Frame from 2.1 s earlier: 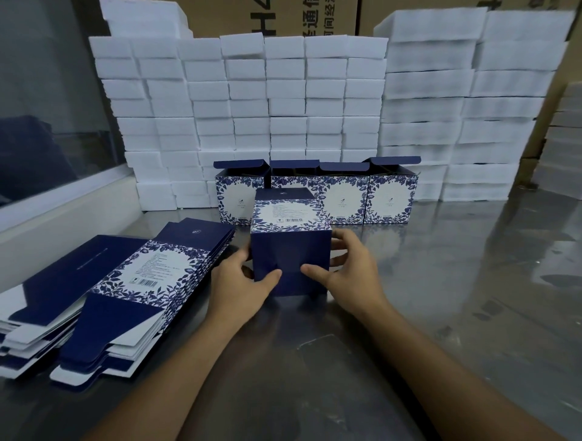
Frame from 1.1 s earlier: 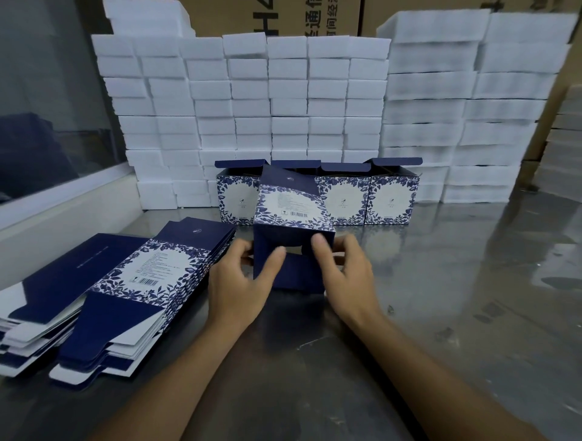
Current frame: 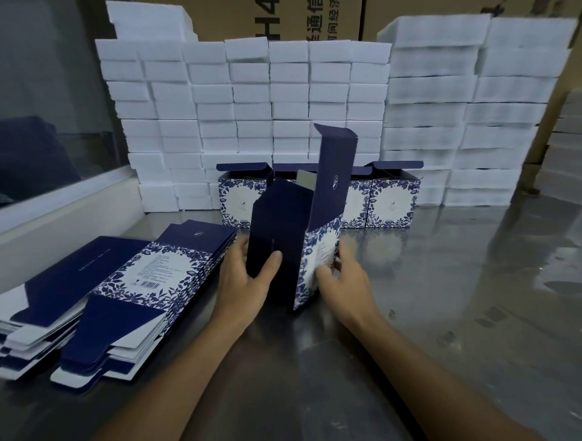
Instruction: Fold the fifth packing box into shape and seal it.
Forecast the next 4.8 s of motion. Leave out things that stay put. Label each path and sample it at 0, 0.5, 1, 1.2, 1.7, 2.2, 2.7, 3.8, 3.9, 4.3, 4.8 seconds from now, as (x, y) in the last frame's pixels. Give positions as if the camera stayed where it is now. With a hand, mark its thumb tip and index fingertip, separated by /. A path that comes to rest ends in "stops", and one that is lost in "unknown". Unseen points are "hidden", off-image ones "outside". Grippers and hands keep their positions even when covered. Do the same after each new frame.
navy floral packing box: (296, 244) (301, 249) (304, 239) (300, 233) (297, 233) (299, 235) (303, 236) (297, 240) (296, 238) (290, 231) (287, 236)
left hand: (279, 254)/(261, 231) (292, 264)/(273, 255) (314, 284)/(259, 225) (305, 283)/(243, 208) (290, 287)/(251, 212) (295, 288)/(256, 210) (308, 288)/(261, 208) (278, 239)/(278, 249) (269, 238)/(270, 257) (266, 238)/(272, 263) (247, 243)/(250, 260)
right hand: (320, 268)/(316, 247) (351, 229)/(312, 239) (368, 219)/(330, 232) (339, 230)/(324, 241) (305, 257)/(313, 290) (325, 257)/(324, 285) (349, 252)/(348, 274) (332, 223)/(328, 223) (331, 223)/(328, 219) (333, 224)/(333, 215) (328, 224)/(326, 217)

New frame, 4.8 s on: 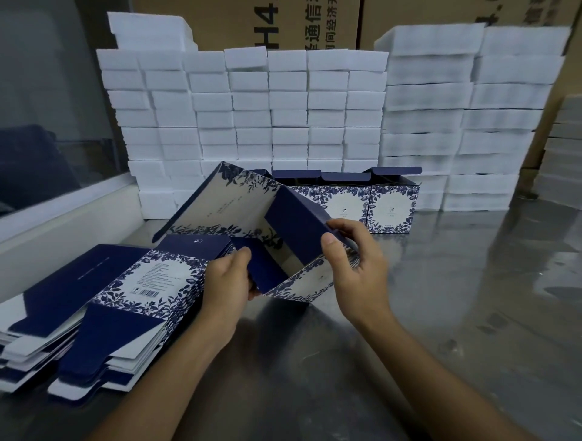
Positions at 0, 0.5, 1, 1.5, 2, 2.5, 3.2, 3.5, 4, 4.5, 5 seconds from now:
navy floral packing box: (286, 244) (288, 250) (285, 257) (276, 261) (284, 261) (286, 267) (292, 268) (288, 263) (293, 265) (298, 265) (293, 266)
left hand: (247, 250)/(250, 268) (231, 249)/(233, 270) (238, 235)/(256, 238) (236, 235)/(238, 231) (241, 234)/(236, 239) (255, 238)/(250, 243) (252, 236)/(269, 226) (275, 247)/(274, 237) (275, 247)/(276, 239) (274, 246)/(276, 236) (249, 249)/(263, 233)
right hand: (328, 232)/(326, 224) (336, 231)/(326, 228) (330, 233)/(320, 248) (312, 250)/(317, 256) (319, 241)/(305, 240) (327, 241)/(317, 242) (326, 234)/(313, 233) (296, 251)/(288, 239) (312, 241)/(309, 241) (332, 238)/(324, 237) (325, 248)/(335, 225)

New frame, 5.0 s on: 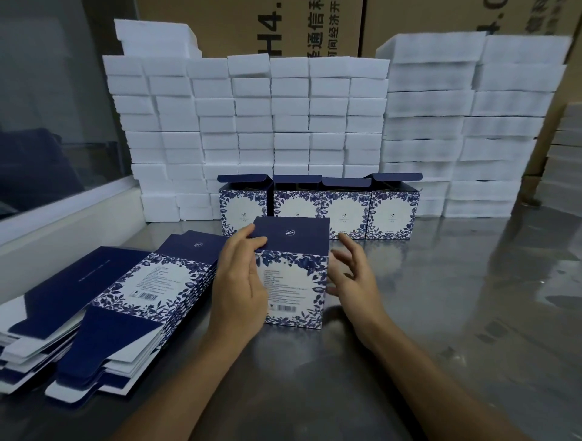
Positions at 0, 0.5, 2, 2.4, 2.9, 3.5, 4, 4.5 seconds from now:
navy floral packing box: (291, 271) (294, 270) (292, 267) (292, 268) (284, 269) (293, 268) (287, 265) (273, 261)
left hand: (247, 254)/(262, 238) (306, 271)/(273, 234) (277, 258)/(269, 226) (268, 253)/(275, 237) (270, 253)/(274, 243) (262, 247)/(272, 239) (249, 250)/(261, 236) (286, 269)/(270, 229)
right hand: (324, 254)/(334, 231) (317, 260)/(342, 229) (310, 252)/(312, 236) (304, 253)/(309, 243) (295, 251)/(289, 249) (324, 248)/(321, 244) (324, 255)/(323, 232) (302, 257)/(302, 234)

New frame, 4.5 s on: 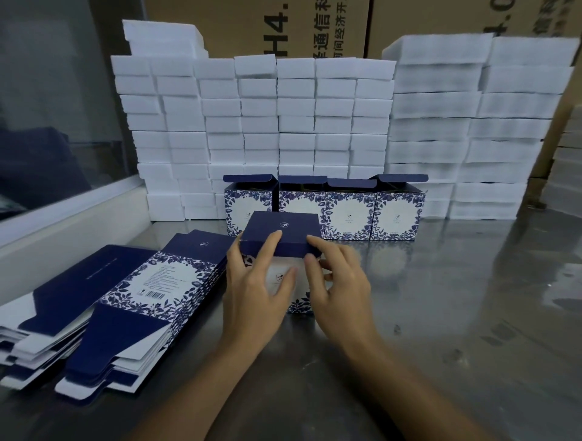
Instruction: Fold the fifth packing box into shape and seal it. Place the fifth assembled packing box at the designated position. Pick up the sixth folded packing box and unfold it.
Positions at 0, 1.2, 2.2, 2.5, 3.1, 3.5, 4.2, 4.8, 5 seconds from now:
navy floral packing box: (283, 261) (356, 236) (401, 164) (400, 163) (408, 159) stops
navy floral packing box: (125, 286) (125, 286) (125, 286) (125, 286) (125, 286) (125, 286) (126, 288) (166, 247) (213, 245)
left hand: (293, 269)/(277, 229) (299, 290)/(294, 285) (297, 264)/(290, 262) (298, 262)/(290, 260) (294, 264)/(288, 268) (292, 290)/(286, 297) (210, 266)/(180, 268) (221, 275)/(230, 234) (262, 278)/(273, 242)
right hand: (309, 257)/(309, 234) (321, 268)/(392, 209) (376, 179)/(427, 136) (377, 180)/(427, 140) (343, 256)/(352, 253) (317, 283)/(321, 294) (324, 276)/(325, 286) (321, 277)/(323, 287) (316, 261)/(305, 278)

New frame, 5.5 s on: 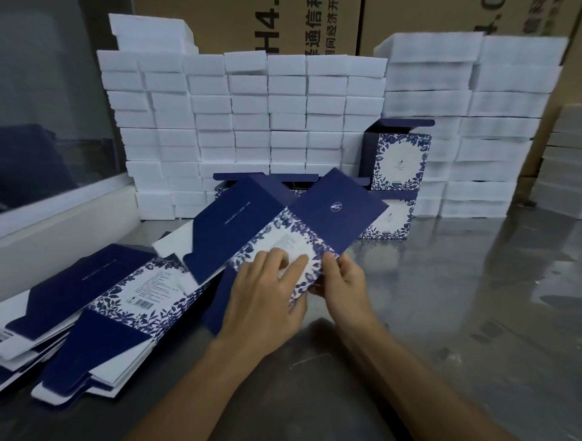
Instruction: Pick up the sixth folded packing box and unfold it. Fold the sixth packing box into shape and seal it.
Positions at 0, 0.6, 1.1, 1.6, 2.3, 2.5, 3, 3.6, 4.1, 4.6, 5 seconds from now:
navy floral packing box: (258, 241) (301, 262) (316, 239) (277, 237) (308, 253) (304, 257) (298, 253) (289, 248) (288, 243) (266, 241) (297, 249)
left hand: (301, 297)/(300, 258) (236, 277)/(236, 236) (253, 269)/(262, 246) (263, 288)/(259, 271) (273, 273)/(276, 242) (272, 266)/(279, 223) (266, 248)/(268, 257) (248, 244)/(246, 274) (241, 240)/(240, 272) (219, 238)/(225, 260) (266, 249)/(260, 268)
right hand: (324, 252)/(311, 253) (379, 253)/(358, 267) (358, 233)/(363, 214) (298, 263)/(305, 230) (340, 249)/(328, 251) (341, 249)/(324, 259) (326, 240)/(318, 238) (341, 232)/(320, 234) (350, 237)/(342, 232) (315, 284)/(302, 240) (329, 251)/(332, 246)

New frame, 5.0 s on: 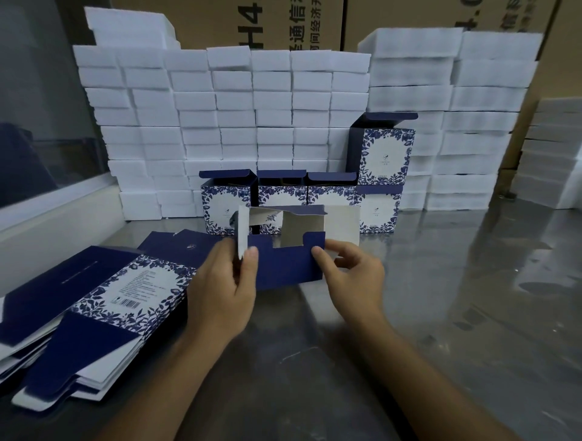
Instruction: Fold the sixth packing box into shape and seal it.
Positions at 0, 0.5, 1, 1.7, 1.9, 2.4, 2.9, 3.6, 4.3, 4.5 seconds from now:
navy floral packing box: (286, 246) (283, 239) (278, 230) (284, 237) (284, 238) (284, 240) (292, 251) (266, 255) (274, 256) (274, 256)
left hand: (253, 246)/(247, 265) (251, 253)/(255, 283) (264, 264)/(273, 274) (264, 269)/(273, 286) (262, 268)/(268, 288) (264, 269)/(267, 289) (262, 274)/(261, 285) (256, 244)/(244, 238) (258, 241)/(245, 248) (257, 241)/(245, 249)
right hand: (316, 246)/(319, 241) (316, 245)/(328, 269) (281, 267)/(282, 299) (316, 253)/(319, 284) (327, 244)/(324, 277) (334, 253)/(329, 278) (337, 235)/(339, 229) (299, 252)/(301, 228) (304, 254)/(309, 256) (305, 258)/(312, 269)

